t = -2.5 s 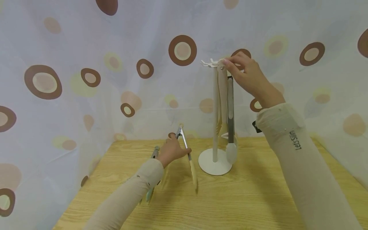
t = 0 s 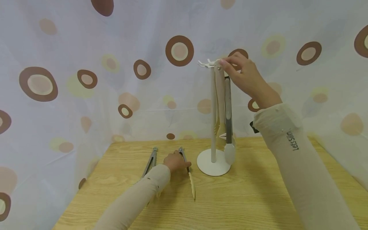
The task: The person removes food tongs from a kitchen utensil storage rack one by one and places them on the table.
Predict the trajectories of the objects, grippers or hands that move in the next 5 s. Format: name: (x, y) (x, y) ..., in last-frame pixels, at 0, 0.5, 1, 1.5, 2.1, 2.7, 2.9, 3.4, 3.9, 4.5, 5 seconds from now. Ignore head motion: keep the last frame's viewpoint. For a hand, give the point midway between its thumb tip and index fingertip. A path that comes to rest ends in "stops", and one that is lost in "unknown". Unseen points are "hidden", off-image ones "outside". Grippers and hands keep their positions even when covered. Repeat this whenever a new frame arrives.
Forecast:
left hand: (187, 156) (188, 157) (188, 158) (188, 160) (188, 159) (188, 159) (188, 159) (187, 158) (187, 137) (189, 100) (194, 80)
right hand: (223, 65) (223, 66) (222, 65) (223, 65) (224, 64) (225, 68) (227, 69) (233, 76) (236, 82) (237, 86) unknown

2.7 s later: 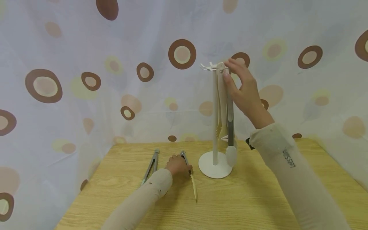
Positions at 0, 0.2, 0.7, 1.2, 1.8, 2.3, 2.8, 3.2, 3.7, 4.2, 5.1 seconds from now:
left hand: (190, 161) (190, 161) (189, 160) (189, 139) (192, 102) (196, 82) (207, 68) (214, 68) stops
right hand: (227, 70) (229, 72) (235, 78) (238, 85) (239, 89) unknown

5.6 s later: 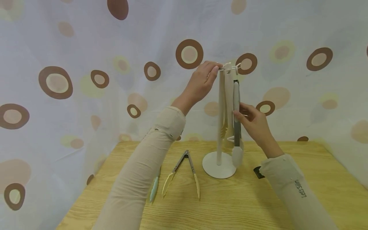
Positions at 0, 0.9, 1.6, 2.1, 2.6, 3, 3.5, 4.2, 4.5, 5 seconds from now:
steel tongs with white tips: (237, 119) (239, 119) (243, 116) (250, 114) (261, 119) (271, 125) (279, 135) (295, 149) (300, 155) (306, 163)
right hand: (238, 108) (241, 107) (244, 106) (251, 105) (261, 109) (271, 114) (279, 120) (291, 132) (295, 136) (299, 143)

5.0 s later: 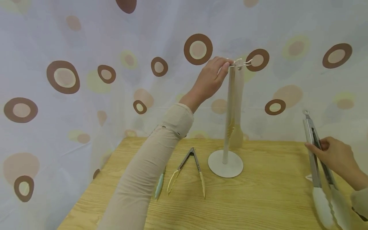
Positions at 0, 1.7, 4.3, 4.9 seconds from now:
steel tongs with white tips: (319, 165) (316, 178) (333, 186) (333, 186)
right hand: (311, 144) (305, 163) (281, 128) (244, 112)

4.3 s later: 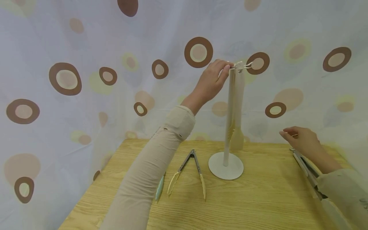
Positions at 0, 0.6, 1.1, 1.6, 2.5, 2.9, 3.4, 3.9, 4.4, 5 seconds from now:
beige plastic tongs: (238, 105) (238, 105) (237, 106) (238, 108) (238, 109) (239, 108) (244, 108) (253, 108) (262, 112) (270, 121)
right hand: (281, 131) (244, 115) (239, 113) (239, 114) (239, 115) (240, 115) (245, 115) (253, 117) (260, 118) (269, 124)

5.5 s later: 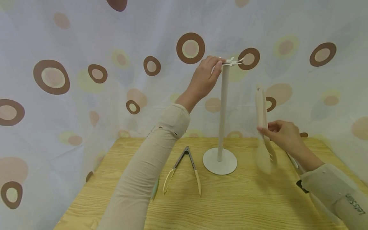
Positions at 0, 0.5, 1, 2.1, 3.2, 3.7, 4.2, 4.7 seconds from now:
beige plastic tongs: (263, 128) (263, 139) (264, 149) (266, 162) (268, 171) stops
right hand: (262, 128) (263, 136) (262, 144) (264, 159) (266, 166) stops

